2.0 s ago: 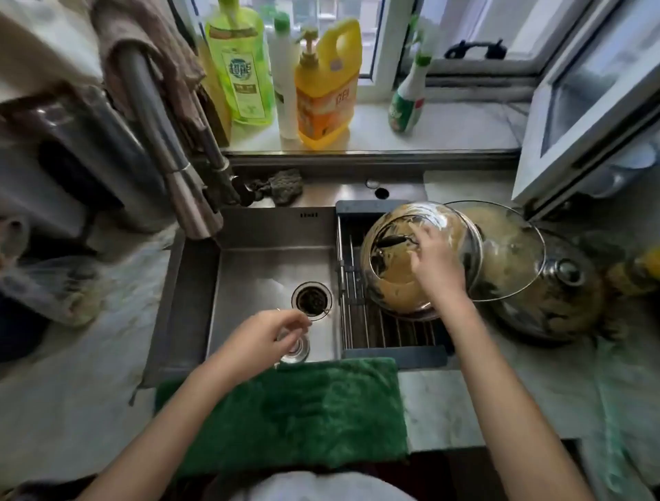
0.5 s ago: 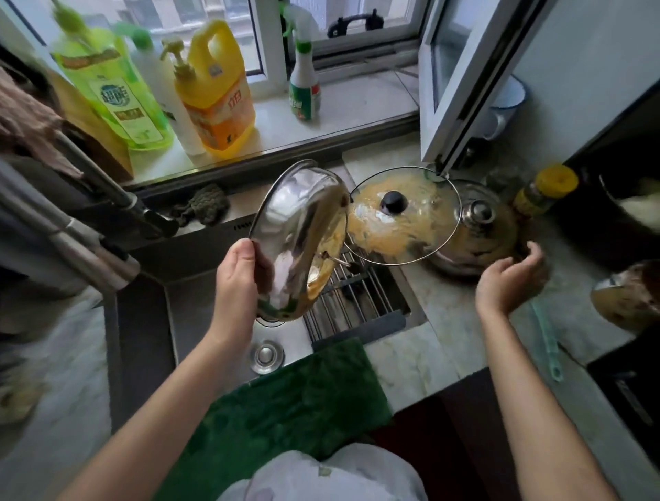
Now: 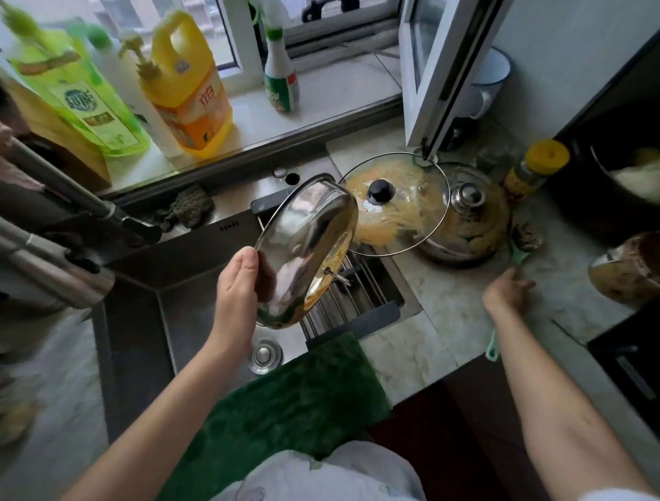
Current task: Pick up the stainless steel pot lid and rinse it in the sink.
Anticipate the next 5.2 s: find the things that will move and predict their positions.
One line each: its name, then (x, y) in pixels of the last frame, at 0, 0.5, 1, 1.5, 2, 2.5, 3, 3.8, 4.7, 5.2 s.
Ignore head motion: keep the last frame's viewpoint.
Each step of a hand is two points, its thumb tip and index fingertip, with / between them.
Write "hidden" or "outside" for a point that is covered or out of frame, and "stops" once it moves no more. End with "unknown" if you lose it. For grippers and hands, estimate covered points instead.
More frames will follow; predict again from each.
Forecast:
stainless steel domed pot lid: (305, 251) (258, 270) (149, 338) (137, 341) (148, 345) (151, 352) (164, 356) (187, 334) (182, 341) (183, 329)
green long-handled dish brush: (510, 284) (426, 216) (233, 257) (162, 237) (153, 239) (141, 239) (150, 237) (223, 316) (216, 366) (210, 355)
metal faucet handle: (147, 232) (147, 232) (147, 232) (147, 232) (147, 231) (141, 232) (146, 231) (129, 229) stops
left hand: (251, 249)/(264, 276) (199, 265)/(213, 287) (90, 350)/(114, 354) (74, 353)/(107, 348) (75, 367)/(110, 354) (79, 384)/(105, 367) (84, 399)/(114, 378) (125, 333)/(156, 328) (117, 341)/(153, 343) (112, 335)/(147, 338)
right hand: (509, 289)/(520, 274) (419, 241)/(438, 214) (244, 239)/(232, 250) (126, 223)/(157, 220) (122, 230)/(132, 227) (127, 229)/(123, 230) (118, 230)/(132, 233) (176, 310)/(163, 291) (162, 337)/(153, 315) (161, 332)/(148, 309)

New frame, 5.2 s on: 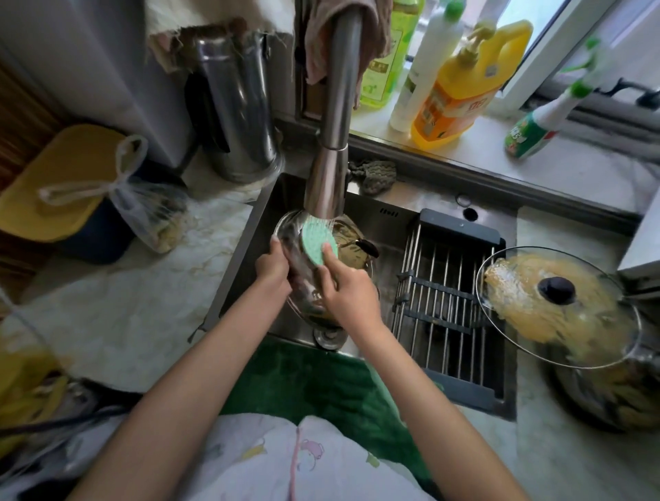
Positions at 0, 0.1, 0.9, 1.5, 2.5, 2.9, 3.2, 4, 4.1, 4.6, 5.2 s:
stainless steel domed pot lid: (318, 272) (320, 261) (299, 258) (303, 254) (318, 278) (323, 279) (323, 279) (314, 277) (317, 278) (312, 282) (313, 272)
green long-handled dish brush: (356, 320) (358, 332) (380, 323) (389, 326) (368, 330) (385, 290) (367, 281) (354, 288) (355, 283) (360, 291) (381, 280)
left hand: (275, 237)/(287, 256) (268, 237)/(280, 258) (238, 241)/(269, 257) (243, 242)/(266, 254) (286, 228)/(296, 246) (300, 223)/(304, 242) (304, 224)/(309, 243) (298, 235)/(310, 246) (297, 233)/(310, 244) (301, 251)/(306, 270) (302, 241)/(297, 263)
right hand: (322, 268)/(323, 242) (333, 302)/(330, 272) (356, 277)/(356, 259) (365, 281)/(365, 264) (340, 305)/(335, 279) (376, 264)/(364, 265) (357, 258)/(359, 263) (337, 259)/(332, 236) (333, 257)/(330, 236) (334, 265)/(334, 245) (358, 244)/(360, 235)

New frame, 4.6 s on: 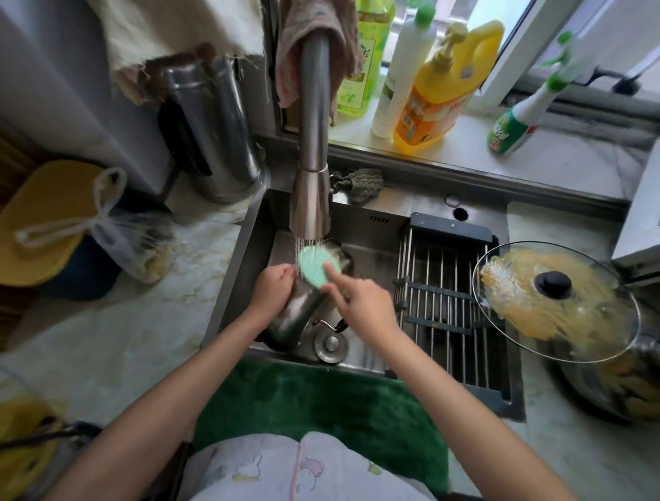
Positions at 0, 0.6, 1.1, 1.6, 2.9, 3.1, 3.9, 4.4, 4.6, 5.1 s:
stainless steel domed pot lid: (306, 300) (306, 290) (303, 294) (302, 296) (293, 293) (300, 293) (309, 286) (319, 289) (330, 287) (334, 296)
green long-handled dish brush: (356, 305) (376, 291) (375, 289) (366, 296) (362, 286) (376, 286) (344, 308) (402, 290) (405, 286) (385, 288)
left hand: (293, 268)/(299, 288) (293, 259)/(289, 282) (297, 261)/(289, 285) (298, 262)/(287, 287) (278, 256)/(273, 286) (284, 257)/(279, 285) (292, 263)/(298, 275) (310, 259)/(293, 285) (332, 258)/(310, 280) (352, 257)/(329, 265)
right hand: (327, 281)/(325, 260) (350, 257)/(351, 247) (346, 262)/(347, 246) (340, 271)/(342, 253) (332, 261)/(334, 244) (345, 252)/(349, 237) (311, 284)/(311, 258) (373, 249)/(388, 240) (381, 250)/(379, 241) (366, 262)/(366, 274)

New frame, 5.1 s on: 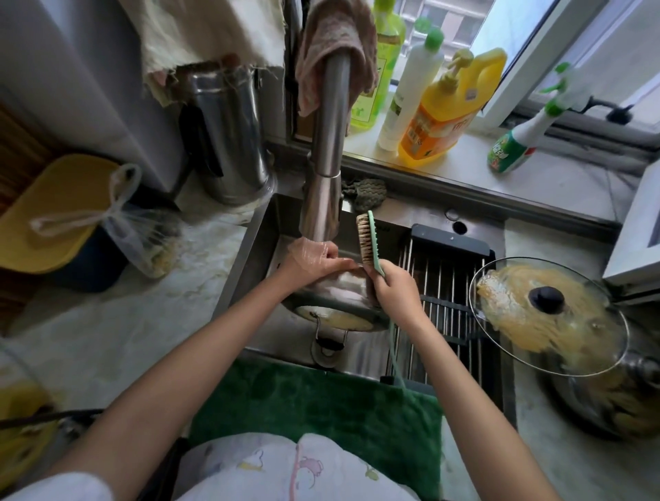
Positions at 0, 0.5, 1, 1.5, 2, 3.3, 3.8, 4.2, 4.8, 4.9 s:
stainless steel domed pot lid: (336, 300) (342, 301) (330, 301) (327, 299) (333, 293) (331, 295) (352, 297) (371, 284) (366, 283) (362, 282)
green long-handled dish brush: (386, 294) (364, 329) (365, 324) (366, 330) (374, 324) (366, 323) (397, 332) (420, 318) (410, 301) (408, 297)
left hand: (356, 262)/(333, 269) (317, 242)/(311, 243) (332, 261)/(316, 253) (316, 256)/(307, 259) (303, 246)/(307, 249) (293, 257)/(302, 247) (300, 249)/(312, 251) (307, 269)/(302, 257) (290, 263)/(292, 250) (315, 276)/(305, 256)
right hand: (369, 269)/(368, 280) (380, 277)/(364, 292) (361, 279)/(354, 304) (367, 282)/(357, 297) (374, 275)/(366, 292) (366, 277)/(356, 301) (399, 279)/(388, 282) (429, 298)/(418, 296) (409, 313)/(408, 307) (407, 314)/(406, 309)

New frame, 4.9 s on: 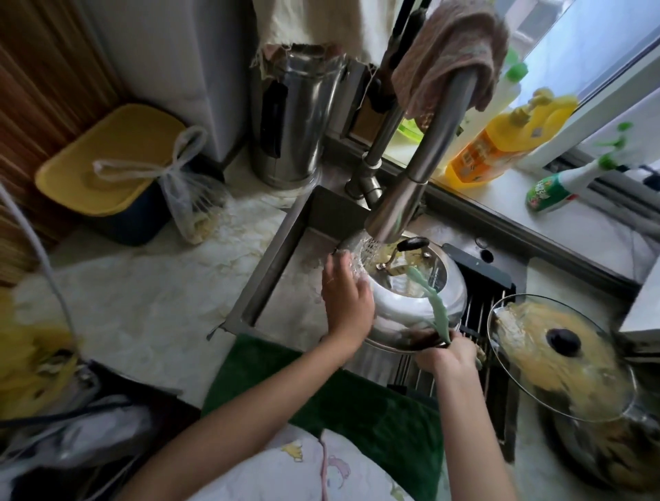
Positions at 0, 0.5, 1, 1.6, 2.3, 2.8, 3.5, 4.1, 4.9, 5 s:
stainless steel domed pot lid: (400, 289) (402, 300) (392, 290) (393, 293) (393, 304) (390, 299) (411, 279) (380, 273) (372, 285) (372, 284)
green long-handled dish brush: (439, 312) (443, 327) (423, 320) (429, 330) (448, 339) (447, 337) (449, 302) (397, 301) (390, 312) (392, 314)
left hand: (360, 274)/(350, 252) (375, 283)/(375, 257) (343, 269)/(336, 247) (347, 247)/(344, 232) (374, 253)/(378, 244) (347, 237)/(349, 239) (376, 305)/(359, 270) (384, 269)/(372, 241) (385, 252)/(369, 235) (348, 230)/(346, 224)
right hand: (438, 329)/(434, 323) (437, 338)/(427, 329) (427, 331)/(421, 317) (446, 322)/(439, 316) (458, 317)/(441, 310) (460, 308)/(445, 302) (458, 312)/(448, 305) (432, 261)/(419, 272) (405, 263)/(392, 280) (407, 268)/(393, 291)

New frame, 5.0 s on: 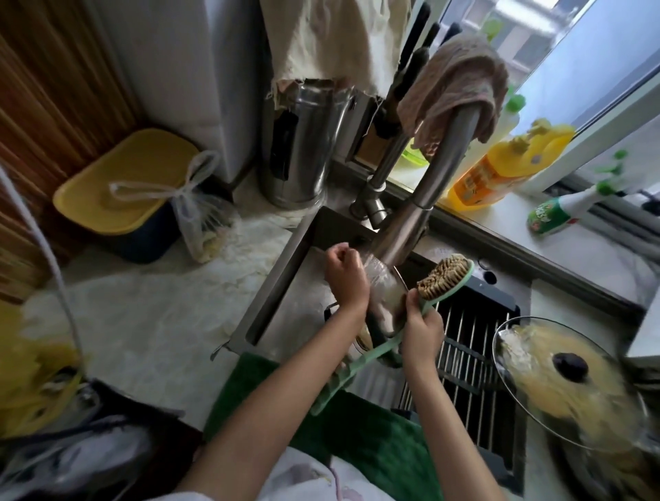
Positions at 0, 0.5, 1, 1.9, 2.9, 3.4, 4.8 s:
stainless steel domed pot lid: (377, 306) (382, 311) (359, 298) (339, 296) (343, 279) (338, 273) (360, 295)
green long-handled dish brush: (398, 337) (408, 354) (391, 340) (439, 320) (425, 292) (363, 344) (369, 304)
left hand: (354, 251)/(351, 246) (362, 282)/(346, 266) (331, 286)/(329, 284) (297, 287)/(301, 259) (310, 281)/(313, 225) (312, 285)/(306, 225) (312, 302)/(323, 252)
right hand: (412, 291)/(399, 313) (421, 306)/(407, 330) (385, 322)/(383, 342) (382, 312)/(372, 306) (381, 283)/(371, 280) (342, 339)/(329, 332) (357, 296)/(348, 291)

